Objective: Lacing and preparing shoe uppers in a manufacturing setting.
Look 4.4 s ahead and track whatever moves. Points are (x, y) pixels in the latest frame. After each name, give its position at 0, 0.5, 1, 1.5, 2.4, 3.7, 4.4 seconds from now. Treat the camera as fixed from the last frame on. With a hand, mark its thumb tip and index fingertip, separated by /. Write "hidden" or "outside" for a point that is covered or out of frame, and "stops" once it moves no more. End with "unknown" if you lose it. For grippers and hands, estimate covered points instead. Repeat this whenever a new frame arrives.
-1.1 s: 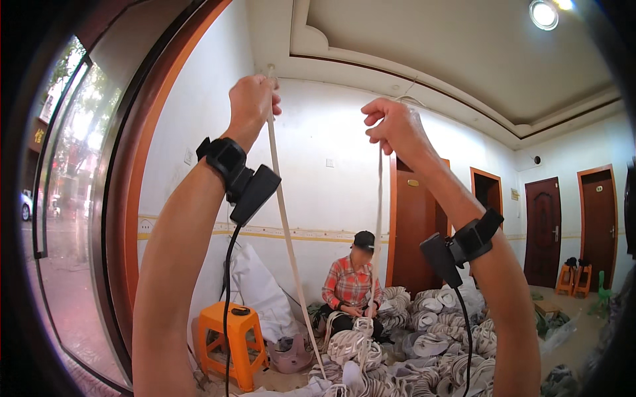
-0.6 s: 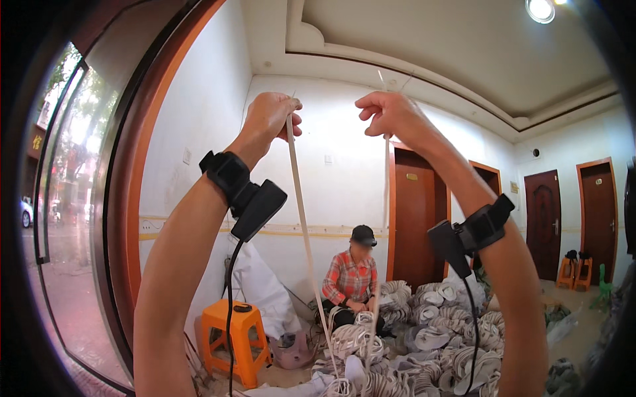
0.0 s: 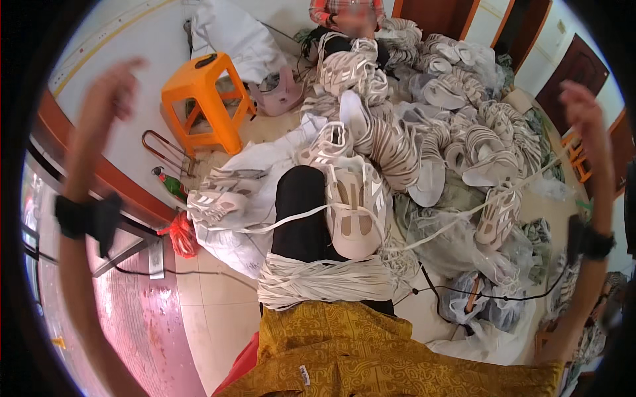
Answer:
flat white shoelace: (343, 207) (340, 229) (340, 228) (342, 223) (340, 227) (343, 230) (352, 221)
left hand: (121, 70)/(141, 64) (337, 226)/(338, 230) (339, 226)/(339, 227) (337, 226)/(336, 222) (329, 230)/(328, 227) (343, 213)/(343, 214) (350, 218)/(351, 221)
right hand: (574, 108)/(563, 83) (353, 220)/(348, 210) (354, 221)/(347, 210) (351, 224)/(345, 211) (343, 221)/(338, 211) (351, 244)/(357, 239) (359, 223)/(355, 219)

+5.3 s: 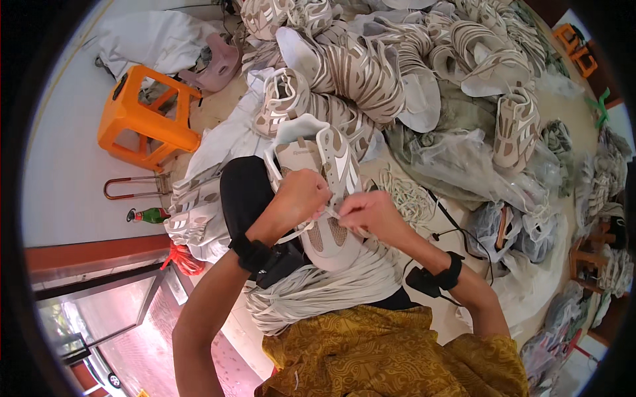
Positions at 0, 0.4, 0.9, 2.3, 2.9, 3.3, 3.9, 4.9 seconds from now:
flat white shoelace: (330, 212) (334, 207) (336, 211) (331, 212) (329, 214) (330, 215) (324, 215) (314, 210)
left hand: (326, 192)/(321, 203) (328, 197)/(323, 201) (331, 193)/(332, 205) (326, 201)/(323, 211) (328, 199)/(326, 203) (329, 196)/(328, 198) (315, 185)/(315, 191) (312, 179)/(314, 163)
right hand: (343, 221)/(343, 218) (344, 207)/(344, 204) (343, 204)/(346, 205) (344, 202)/(349, 197) (343, 205)/(347, 200) (347, 207)/(349, 200) (344, 207)/(345, 199) (313, 189)/(311, 193)

